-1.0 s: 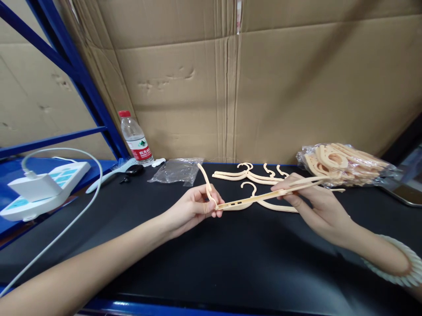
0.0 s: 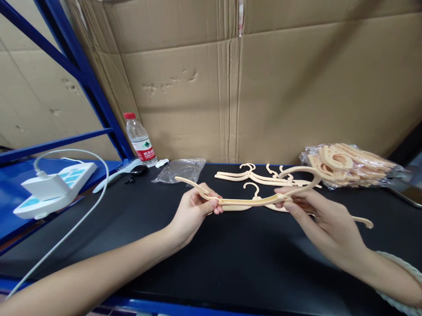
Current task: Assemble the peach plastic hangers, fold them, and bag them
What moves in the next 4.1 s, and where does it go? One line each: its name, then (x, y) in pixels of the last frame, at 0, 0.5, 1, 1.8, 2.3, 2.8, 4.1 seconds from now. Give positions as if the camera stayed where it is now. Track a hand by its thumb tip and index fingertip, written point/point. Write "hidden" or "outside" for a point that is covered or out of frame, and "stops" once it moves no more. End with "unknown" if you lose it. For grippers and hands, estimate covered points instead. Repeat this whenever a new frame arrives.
peach plastic folding hanger: (280, 197) (279, 181) (257, 206) (255, 197) stops
small peach hanger end piece: (198, 188) (205, 195) (190, 223) (197, 206) (200, 194) (203, 194) (199, 201)
left hand: (226, 201)/(217, 201) (247, 255)/(248, 257) (254, 287)/(259, 236) (248, 258)/(255, 219) (234, 233)/(239, 201) (231, 229)/(235, 198) (228, 227)/(242, 234)
right hand: (288, 202)/(280, 201) (283, 185)/(279, 180) (263, 210)/(259, 212) (271, 206)/(269, 204) (278, 204)/(274, 198) (310, 205)/(298, 193) (289, 170)/(292, 172)

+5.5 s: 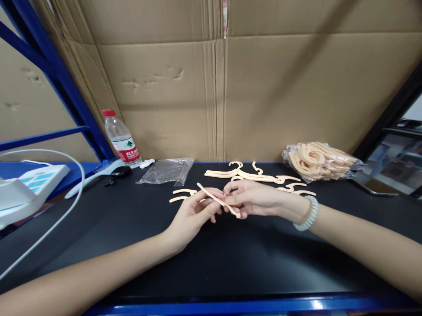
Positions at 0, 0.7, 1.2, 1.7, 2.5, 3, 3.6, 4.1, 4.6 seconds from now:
peach plastic folding hanger: (238, 174) (238, 174) (242, 157) (264, 175) (273, 183) (274, 187) (267, 192) (260, 176) (261, 172)
small peach hanger end piece: (218, 201) (201, 189) (204, 189) (193, 184) (194, 180) (199, 182) (198, 183) (181, 182) (191, 182)
left hand: (223, 203)/(225, 197) (209, 188)/(204, 193) (210, 189)/(206, 189) (212, 193)/(211, 190) (210, 192)/(203, 194) (212, 196)/(205, 199) (213, 198)/(204, 202) (206, 189)/(199, 192) (227, 231)/(227, 239)
right hand: (223, 203)/(227, 198) (253, 179)/(253, 180) (256, 168)/(259, 170) (275, 183)/(269, 181) (279, 188)/(273, 186) (278, 191)/(272, 190) (278, 196)/(271, 195) (274, 197)/(267, 194) (273, 190)/(266, 185)

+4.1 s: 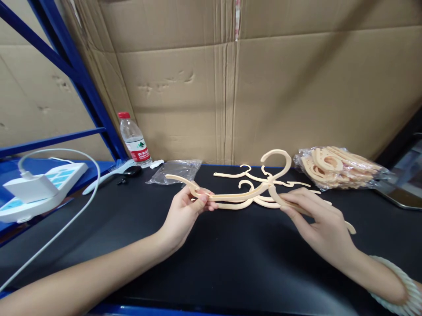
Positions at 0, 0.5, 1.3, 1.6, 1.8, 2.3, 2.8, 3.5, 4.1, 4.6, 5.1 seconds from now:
peach plastic folding hanger: (271, 183) (271, 177) (251, 205) (253, 203) (252, 200) stops
small peach hanger end piece: (189, 184) (199, 185) (189, 213) (192, 206) (192, 202) (194, 200) (194, 200) (191, 199) stops
small peach hanger end piece: (266, 172) (266, 172) (266, 172) (266, 172) (266, 172) (266, 172) (266, 172) (266, 172) (266, 170) (266, 167) (250, 174)
left hand: (214, 193)/(206, 196) (235, 239)/(234, 247) (240, 271)/(247, 236) (239, 264)/(246, 233) (239, 259)/(245, 227) (237, 255)/(245, 223) (236, 252)/(247, 225) (235, 251)/(249, 240) (234, 251)/(250, 239) (234, 252)/(248, 239) (236, 235)/(243, 216)
right hand: (286, 206)/(278, 201) (285, 197)/(277, 192) (276, 217)/(270, 219) (279, 216)/(274, 217) (282, 212)/(276, 213) (285, 205)/(279, 206) (289, 199)/(281, 199) (296, 169)/(291, 169) (263, 173)/(271, 174) (267, 169)/(272, 169) (252, 178)/(252, 181)

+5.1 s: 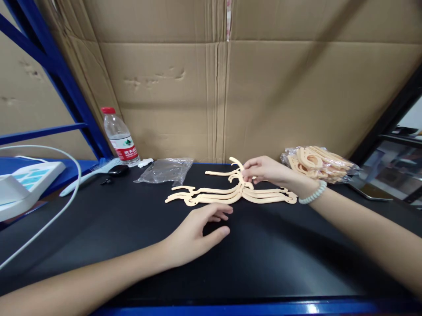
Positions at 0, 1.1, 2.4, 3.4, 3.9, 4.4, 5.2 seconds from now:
peach plastic folding hanger: (236, 172) (238, 164) (278, 189) (275, 198) (259, 185) (255, 183) (241, 200)
small peach hanger end piece: (241, 171) (209, 198) (201, 191) (196, 194) (184, 191) (187, 201) (183, 199)
left hand: (227, 230)/(234, 211) (220, 202)/(211, 204) (218, 200)/(212, 204) (214, 204)/(203, 208) (209, 197)/(203, 199) (229, 261)/(234, 265) (225, 236)/(227, 208)
right hand: (242, 176)/(242, 178) (252, 171)/(253, 173) (286, 193)/(282, 193) (283, 204)/(276, 202) (277, 202)/(269, 196) (272, 201)/(265, 198) (264, 209)/(256, 206)

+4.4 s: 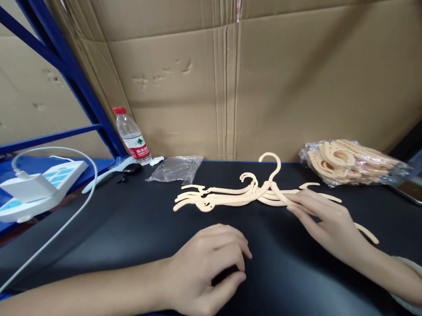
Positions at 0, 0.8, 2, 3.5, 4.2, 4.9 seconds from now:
peach plastic folding hanger: (256, 192) (256, 192) (254, 172) (252, 168) stops
peach plastic folding hanger: (258, 197) (258, 197) (254, 176) (252, 171) stops
peach plastic folding hanger: (270, 183) (255, 202) (252, 179) (253, 183) (269, 164) (258, 171)
peach plastic folding hanger: (255, 187) (255, 187) (254, 169) stops
small peach hanger end piece: (195, 203) (191, 200) (198, 182) (200, 185) (203, 179) (217, 170)
left hand: (243, 274)/(248, 280) (237, 242)/(239, 210) (242, 192)/(243, 174) (228, 217)/(241, 213) (228, 208)/(235, 204) (225, 191)/(216, 171)
right hand: (291, 205)/(282, 201) (281, 213)/(272, 209) (264, 184)/(262, 169) (278, 192)/(274, 188) (287, 180)/(287, 179) (283, 188)/(279, 187)

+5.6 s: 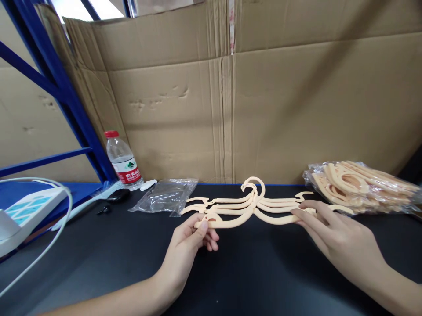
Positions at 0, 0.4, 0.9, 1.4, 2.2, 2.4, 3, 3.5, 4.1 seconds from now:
peach plastic folding hanger: (255, 207) (252, 207) (251, 207) (252, 206) (264, 268) (259, 272) (261, 280) (262, 279) (256, 268)
small peach hanger end piece: (212, 218) (209, 216) (208, 215) (210, 215) (239, 237) (242, 239) (249, 244) (249, 246) (247, 238)
left hand: (212, 219)/(214, 229) (211, 217)/(212, 225) (212, 216)/(211, 224) (213, 217)/(213, 227) (244, 236)/(235, 247) (247, 237)/(236, 249) (253, 242)/(246, 245) outside/(260, 260) (254, 308)/(260, 250)
right hand: (307, 218)/(297, 213) (303, 222)/(291, 214) (300, 225)/(289, 219) (294, 223)/(297, 223) (280, 250)/(279, 252) (274, 268)/(256, 251) (266, 272)/(259, 258) (279, 279)/(258, 269) (283, 275)/(256, 254)

